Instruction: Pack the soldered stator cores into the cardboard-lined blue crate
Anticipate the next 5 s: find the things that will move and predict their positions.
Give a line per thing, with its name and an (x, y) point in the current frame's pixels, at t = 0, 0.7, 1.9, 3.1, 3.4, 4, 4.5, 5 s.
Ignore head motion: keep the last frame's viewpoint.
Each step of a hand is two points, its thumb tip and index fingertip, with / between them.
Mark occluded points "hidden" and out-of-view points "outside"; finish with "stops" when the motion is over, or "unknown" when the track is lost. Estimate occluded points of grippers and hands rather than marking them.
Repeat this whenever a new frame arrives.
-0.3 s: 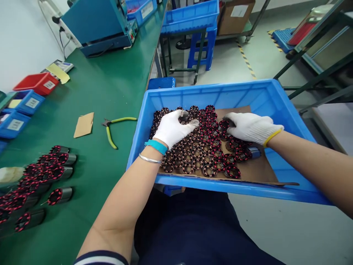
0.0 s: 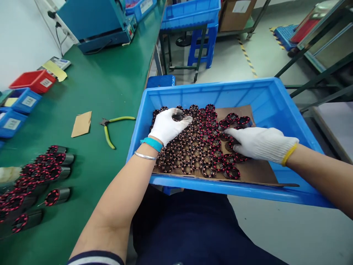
red-wound stator core: (232, 119) (232, 119) (241, 119) (232, 108) (236, 108) (222, 113) stops
red-wound stator core: (245, 122) (245, 122) (245, 122) (245, 122) (245, 122) (245, 122) (247, 137) (236, 113)
left hand: (192, 118)/(184, 116) (193, 117)/(185, 118) (191, 115)/(185, 116) (191, 117)/(185, 117) (191, 117)/(185, 117) (191, 117)/(185, 117) (193, 119)/(186, 119) (194, 121)/(188, 122)

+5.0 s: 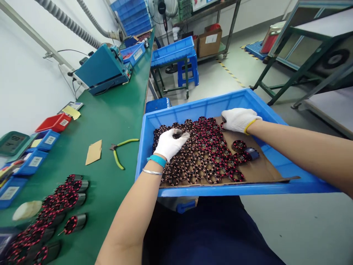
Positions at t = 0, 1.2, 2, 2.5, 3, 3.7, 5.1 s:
dark wound stator core: (178, 135) (180, 136) (180, 137) (180, 137) (178, 137) (266, 164) hidden
red-wound stator core with grey side: (252, 155) (252, 155) (240, 141) (234, 133) (239, 152) hidden hidden
left hand: (189, 134)/(185, 135) (191, 135)/(185, 136) (191, 136)/(185, 137) (191, 137)/(185, 137) (191, 137)/(185, 137) (267, 164)/(263, 155) (90, 217)/(35, 221)
right hand: (222, 127)/(224, 123) (238, 151)/(241, 145) unknown

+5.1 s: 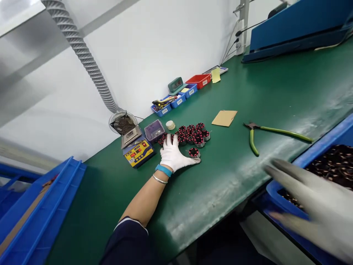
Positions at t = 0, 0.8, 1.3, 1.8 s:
bunch of red-wound stator cores: (172, 141) (198, 156) (193, 159) (193, 158)
left hand: (199, 159)/(176, 134) (202, 167)/(192, 145) (196, 163)/(191, 147) (195, 160)/(190, 146)
right hand: (248, 183)/(236, 153) (203, 162)/(196, 142) (199, 167)/(199, 152) (197, 168)/(203, 152)

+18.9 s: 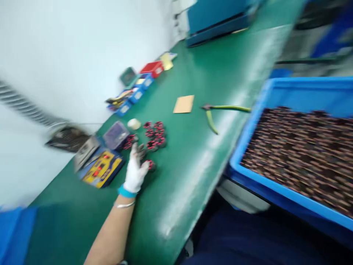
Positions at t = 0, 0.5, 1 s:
left hand: (145, 160)/(136, 142) (153, 158)/(132, 141) unknown

